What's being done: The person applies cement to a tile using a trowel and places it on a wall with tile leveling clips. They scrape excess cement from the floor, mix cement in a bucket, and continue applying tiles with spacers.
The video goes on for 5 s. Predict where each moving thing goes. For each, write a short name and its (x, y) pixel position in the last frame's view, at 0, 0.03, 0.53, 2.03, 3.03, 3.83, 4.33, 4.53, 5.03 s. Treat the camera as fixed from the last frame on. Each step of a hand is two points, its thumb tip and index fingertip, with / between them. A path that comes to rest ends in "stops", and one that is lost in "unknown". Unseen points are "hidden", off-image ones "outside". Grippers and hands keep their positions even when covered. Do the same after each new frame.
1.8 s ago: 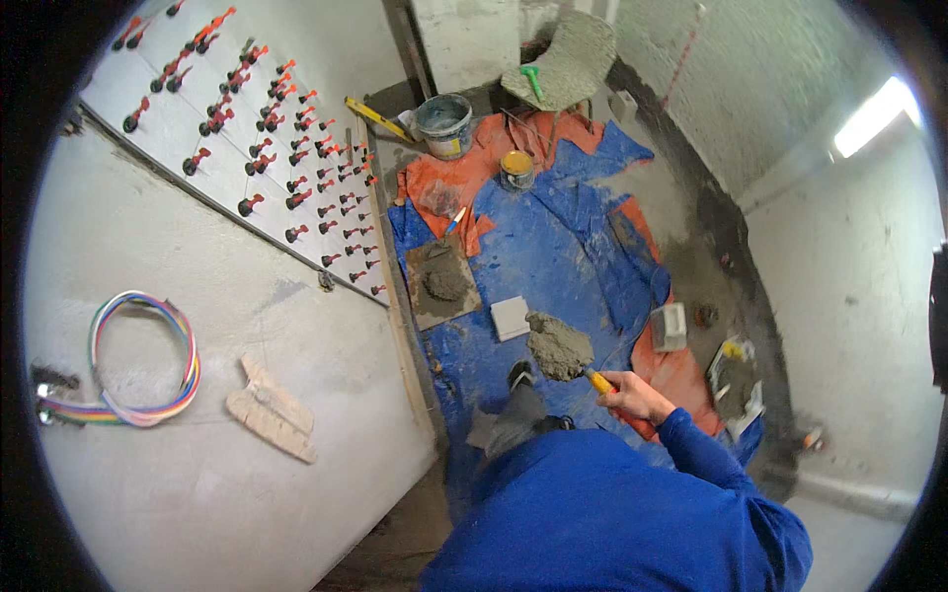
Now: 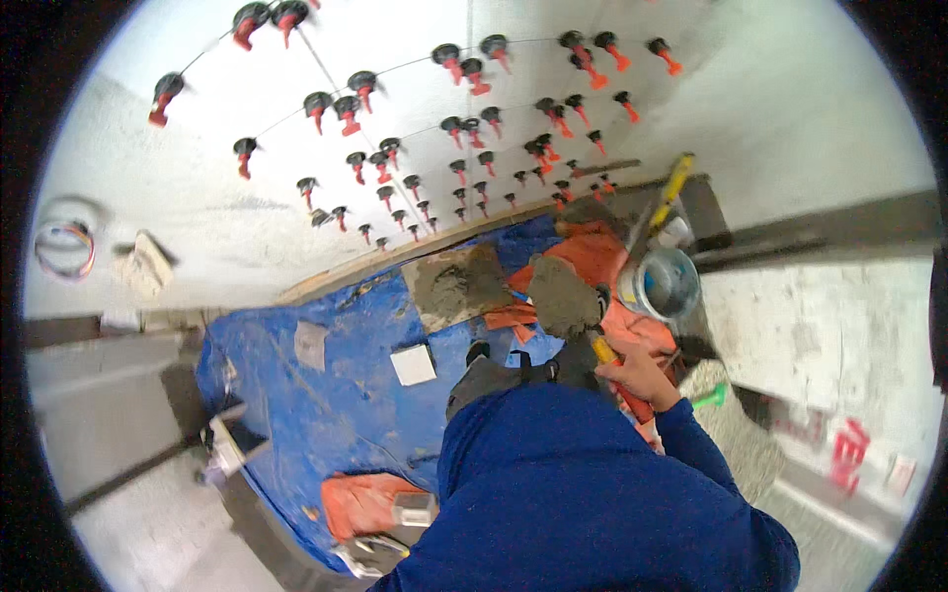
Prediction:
orange-handled trowel: (587, 326) (586, 319) (598, 261) (481, 296) (470, 299) (460, 308) (453, 312) (443, 308) (454, 310)
trowel with blue and white handle: (521, 295) (521, 295) (521, 295) (521, 295) (507, 305) (497, 294) (506, 280) stops
left hand: (393, 391)/(392, 392) (398, 393)/(397, 394) (546, 488)/(543, 492) (496, 299)/(492, 302) (471, 314)/(464, 310) (464, 325)/(461, 327) (459, 340)/(450, 333) (442, 346)/(435, 339) (450, 346)/(443, 335)
right hand: (598, 379)/(593, 353) (601, 367)/(593, 343) (631, 278)/(609, 262) (485, 295)/(483, 296) (502, 315)/(495, 301) (494, 305)/(487, 293) (501, 289)/(496, 275) stops

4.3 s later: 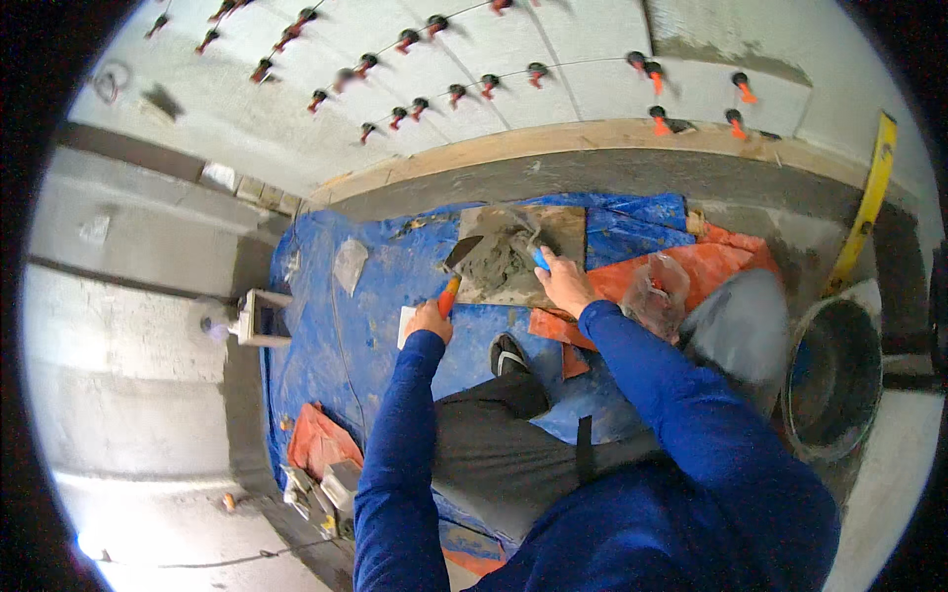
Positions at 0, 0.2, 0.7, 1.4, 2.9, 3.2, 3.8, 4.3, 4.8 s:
orange-handled trowel: (455, 275) (441, 262) (459, 274) (480, 280) (423, 264) (434, 281) (480, 252) (822, 380) (800, 386)
trowel with blue and white handle: (535, 249) (511, 254) (536, 257) (534, 265) (503, 254) (531, 273) (593, 226) (863, 438) (798, 418)
left hand: (442, 316)/(437, 301) (414, 311)/(410, 297) (426, 318)/(425, 299) (467, 312)/(467, 317) (397, 320)/(397, 291) (397, 333)/(401, 305) (446, 295)/(448, 290) (803, 397)/(797, 400) (554, 416)/(556, 413)
right hand: (538, 270)/(542, 248) (519, 270)/(521, 248) (536, 270)/(539, 254) (533, 277)/(537, 258) (514, 280)/(513, 253) (530, 282)/(531, 271) (614, 246)/(608, 257) (841, 479)/(862, 445) (846, 411)/(851, 409)

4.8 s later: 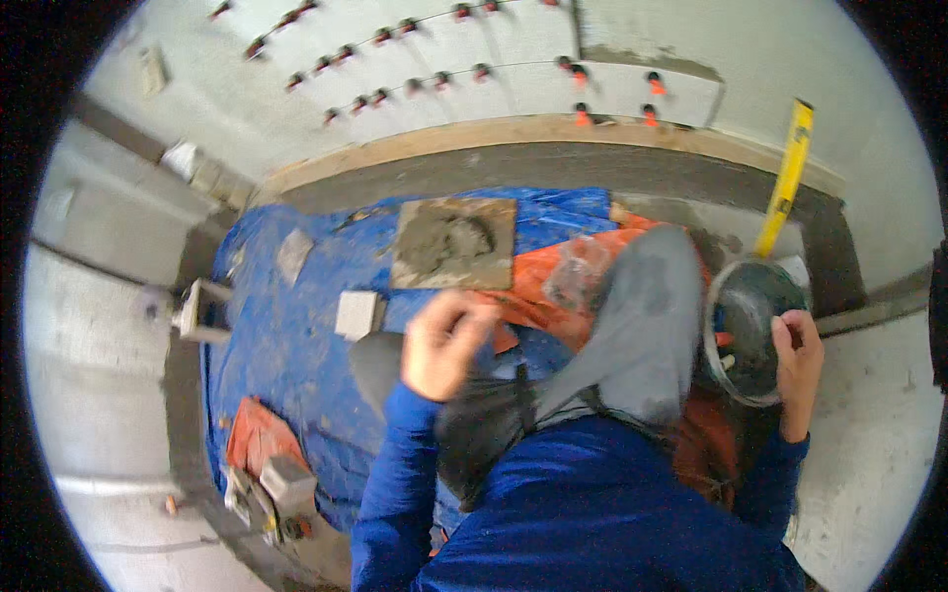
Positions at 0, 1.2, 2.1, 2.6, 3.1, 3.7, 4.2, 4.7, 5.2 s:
trowel with blue and white handle: (729, 361) (729, 361) (756, 371) (755, 364) (726, 361) (746, 369) (740, 377) stops
left hand: (487, 328)/(489, 329) (348, 465)/(349, 463) (518, 267)/(543, 230) (429, 214)/(427, 206) (447, 226)/(444, 211) (470, 231)/(464, 214) (474, 235)/(466, 219) stops
right hand: (774, 333)/(779, 333) (757, 333)/(755, 332) (753, 383)/(761, 385) (759, 372)/(767, 384) (726, 346)/(731, 350) (744, 365)/(742, 362) (748, 363)/(751, 366) (750, 358)/(756, 360) (758, 366)/(764, 345)

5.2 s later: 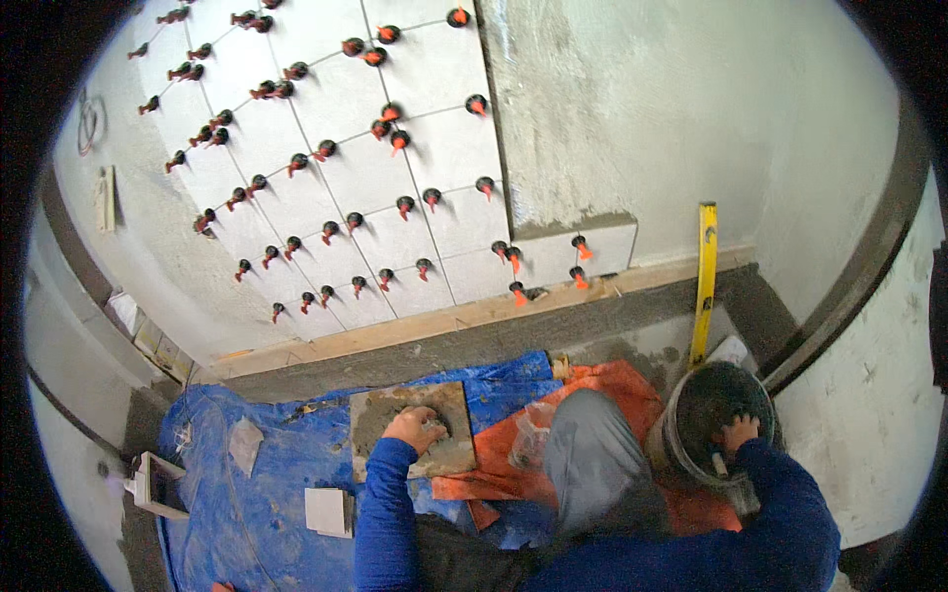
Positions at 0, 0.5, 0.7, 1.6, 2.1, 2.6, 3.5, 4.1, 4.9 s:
trowel with blue and white handle: (717, 457) hidden hidden hidden hidden hidden hidden hidden (739, 430)
white square tile with ribbed back: (326, 509) (326, 509) (326, 509) (326, 509) (326, 509) (326, 509) (324, 503) (325, 502) (305, 480)
left hand: (443, 430)/(431, 416) (450, 429)/(438, 414) (454, 427)/(441, 415) (578, 577)/(579, 474) (186, 387)/(210, 345) (328, 438)/(321, 444) (358, 524)/(314, 509) (339, 496)/(302, 474) (290, 427)/(282, 412)
right hand: (728, 441)/(726, 422) (708, 445)/(716, 441) (695, 455)/(703, 451) (712, 436)/(714, 433) (715, 443)/(724, 439) (721, 453)/(718, 446) (579, 362)/(569, 343) (643, 322)/(644, 312) (750, 455)/(754, 447)

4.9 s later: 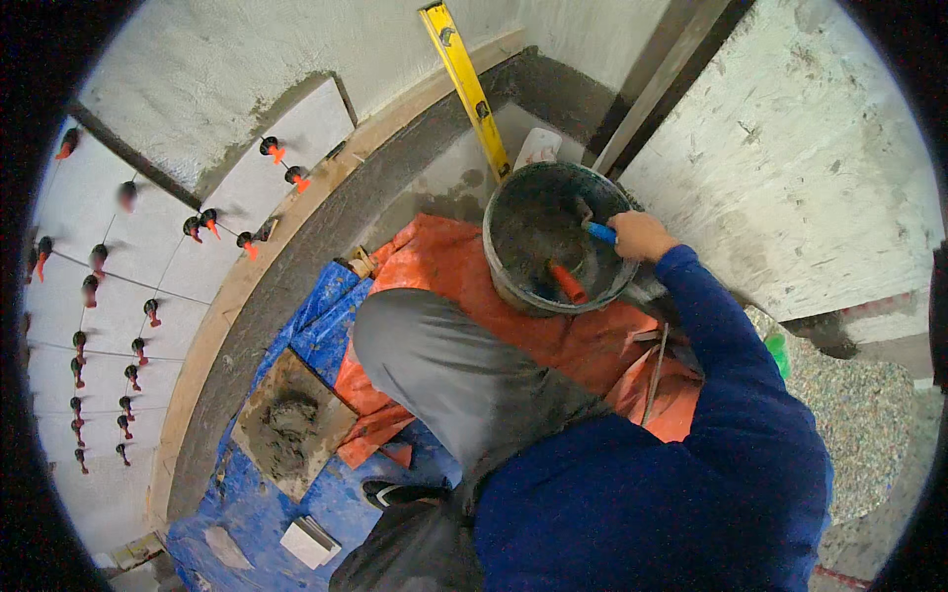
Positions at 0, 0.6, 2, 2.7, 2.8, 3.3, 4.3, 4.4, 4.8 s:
trowel with blue and white handle: (591, 226) (583, 178) (317, 404) (204, 447) (189, 473) (187, 429) (277, 419) (239, 417) (209, 463)
white square tile with ribbed back: (266, 566) outside (209, 559) (206, 542) (202, 536) (198, 537) (199, 556) (198, 558) (209, 551)
left hand: (205, 558)/(198, 535) outside/(157, 569) outside/(192, 565) (211, 569)/(195, 524) (209, 563)/(191, 515) (212, 568)/(189, 526) (213, 589)/(192, 551) (212, 588)/(190, 551) (218, 573)/(197, 531)
right hand: (620, 247)/(620, 235) (602, 225)/(593, 203) (325, 413)/(320, 399) (236, 445)/(212, 430) (221, 465)/(187, 457) (238, 440)/(210, 421) (298, 419)/(285, 407) (269, 417)/(250, 403) (238, 433)/(199, 450)

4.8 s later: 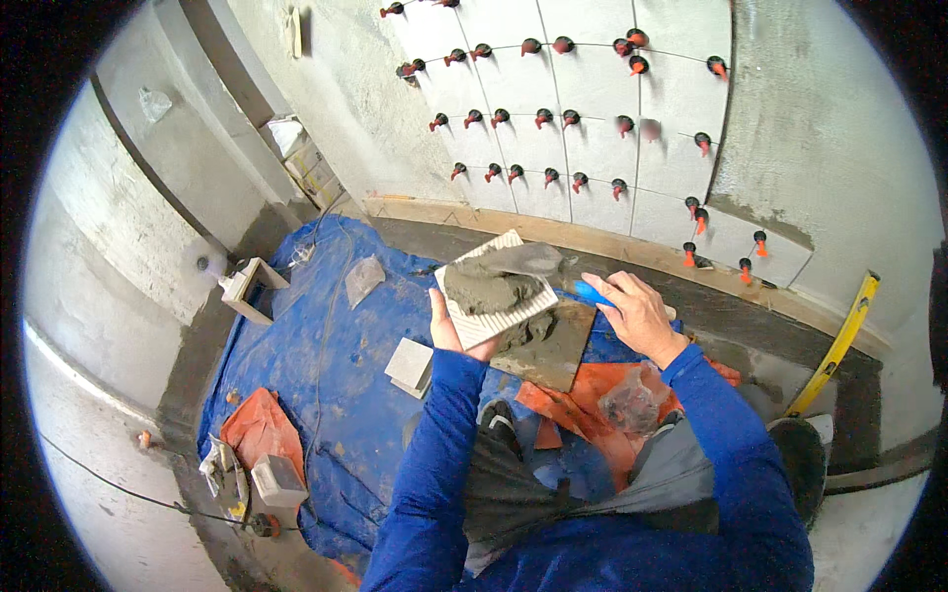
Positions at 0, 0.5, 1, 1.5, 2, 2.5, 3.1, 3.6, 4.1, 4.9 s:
trowel with blue and white handle: (570, 284) (650, 286) (625, 290) (610, 274) (615, 257) (621, 258) (626, 293) (619, 325) (608, 278) (590, 273)
white square tile with ribbed back: (496, 289) (505, 295) (538, 306) (538, 303) (537, 300) (530, 295) (523, 293) (517, 288) (519, 292) (537, 296)
left hand: (428, 289)/(467, 267) (444, 300)/(479, 273) (481, 301)/(525, 275) unknown
right hand: (606, 307)/(585, 275) (669, 313)/(660, 282) (663, 315)/(642, 282) (652, 291)/(625, 264) (653, 261)/(637, 237) (657, 257)/(646, 242) (666, 321)/(644, 285) (651, 317)/(644, 314) (655, 293)/(629, 264) (634, 291)/(614, 263)

